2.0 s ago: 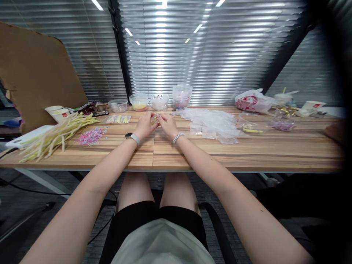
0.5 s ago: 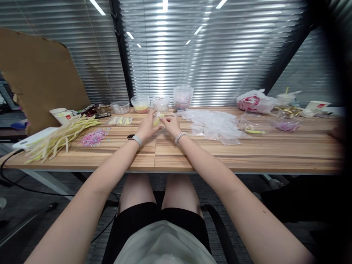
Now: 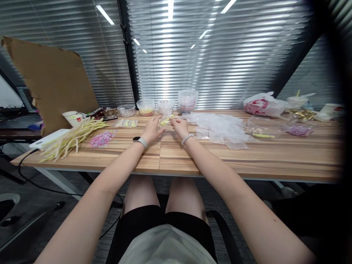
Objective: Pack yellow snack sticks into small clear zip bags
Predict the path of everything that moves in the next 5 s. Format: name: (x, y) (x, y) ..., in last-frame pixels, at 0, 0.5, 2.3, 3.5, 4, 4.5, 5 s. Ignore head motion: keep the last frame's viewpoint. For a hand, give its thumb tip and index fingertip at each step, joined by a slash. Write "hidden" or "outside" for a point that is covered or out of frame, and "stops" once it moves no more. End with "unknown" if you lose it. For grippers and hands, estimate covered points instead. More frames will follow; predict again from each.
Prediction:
small clear zip bag with yellow stick: (166, 121) (158, 117) hidden (121, 129) stops
small clear zip bag: (202, 134) (202, 134) (202, 134) (198, 135) (195, 134) (173, 128) (169, 131)
left hand: (164, 129)/(163, 116) (158, 125)/(154, 114) unknown
right hand: (169, 117)/(169, 123) (171, 119)/(169, 120) (167, 126)/(168, 122) (191, 134)/(198, 129) (191, 130)/(193, 123) (172, 124)/(173, 117) (165, 125)/(169, 119)

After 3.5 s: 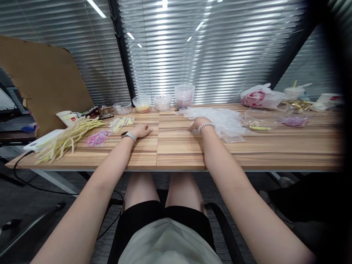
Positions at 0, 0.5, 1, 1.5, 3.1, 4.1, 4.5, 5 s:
small clear zip bag: (195, 131) (192, 129) (169, 124) (165, 127) (159, 123) stops
left hand: (153, 129)/(148, 130) (153, 129)/(148, 130) (161, 128)/(160, 124) (162, 122)/(168, 120) (154, 117)/(163, 113) (152, 114)/(157, 110) (155, 115)/(157, 114) (158, 117)/(159, 117)
right hand: (188, 130)/(195, 125) (188, 126)/(190, 118) (168, 120)/(170, 112) (162, 121)/(165, 115) (160, 121)/(159, 120) (159, 121)/(157, 122) (155, 129)/(157, 128) (155, 129)/(157, 127)

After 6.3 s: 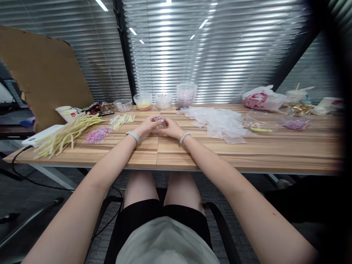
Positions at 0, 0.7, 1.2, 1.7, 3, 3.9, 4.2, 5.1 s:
left hand: (164, 121)/(166, 120) (165, 120)/(166, 117) (164, 119)/(166, 116) (165, 117)/(163, 116) (160, 114)/(163, 115) (160, 114)/(162, 115) (160, 114)/(162, 116) (162, 116)/(161, 117)
right hand: (155, 131)/(157, 121) (159, 129)/(160, 120) (157, 127)/(161, 120) (157, 126)/(159, 118) (157, 127)/(160, 114) stops

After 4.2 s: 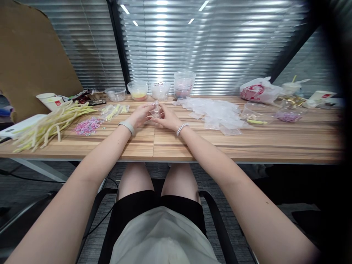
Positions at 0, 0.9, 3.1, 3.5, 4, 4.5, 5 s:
small clear zip bag: (157, 109) (156, 109) (158, 118) (158, 117) (158, 112) (161, 109) (161, 108)
short yellow snack stick: hidden hidden hidden (192, 78) (177, 94) (166, 103) (165, 101)
left hand: (156, 104)/(158, 107) (158, 106)/(157, 107) (162, 121)/(160, 113) (162, 121)/(161, 112) (163, 117)/(159, 108) (165, 116)/(162, 108) (165, 116)/(162, 110)
right hand: (152, 119)/(155, 104) (153, 122)/(157, 103) (248, 91)/(254, 92) (188, 80)/(190, 81) (172, 96)/(171, 101) (163, 99)/(165, 100) (160, 102)/(162, 103)

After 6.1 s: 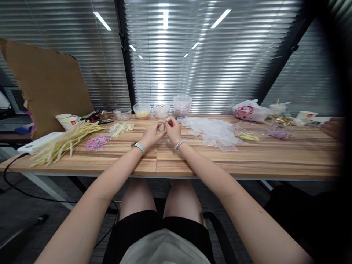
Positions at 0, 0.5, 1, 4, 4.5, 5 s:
small clear zip bag: (163, 128) (163, 126) (160, 127) (126, 129) stops
short yellow snack stick: (164, 124) (163, 125) hidden hidden (124, 130) (124, 130)
left hand: (166, 132)/(164, 127) (164, 131)/(163, 126) (161, 130)/(160, 126) (143, 122)/(138, 121) (144, 120)/(142, 121) (162, 130)/(161, 124)
right hand: (164, 121)/(165, 119) (163, 124)/(162, 120) (160, 124)/(159, 126) (203, 130)/(205, 126) (206, 124)/(204, 122) unknown

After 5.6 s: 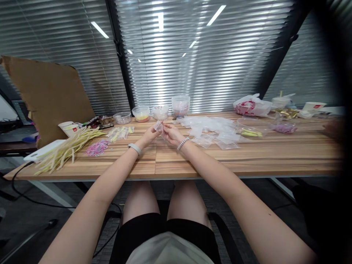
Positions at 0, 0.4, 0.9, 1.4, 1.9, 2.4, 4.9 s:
small clear zip bag: (159, 128) (159, 128) (156, 126) (155, 129) (156, 128) (157, 129) (163, 137)
left hand: (162, 130)/(164, 121) (160, 128)/(163, 121) (159, 125)/(159, 123) (159, 125)/(159, 126) (158, 123)/(158, 125) (160, 125)/(161, 127) (166, 140)/(166, 131)
right hand: (162, 128)/(162, 124) (161, 128)/(161, 124) (159, 125)/(157, 125) (153, 137)/(152, 128) (153, 136)/(152, 130) (153, 137)/(152, 133) unknown

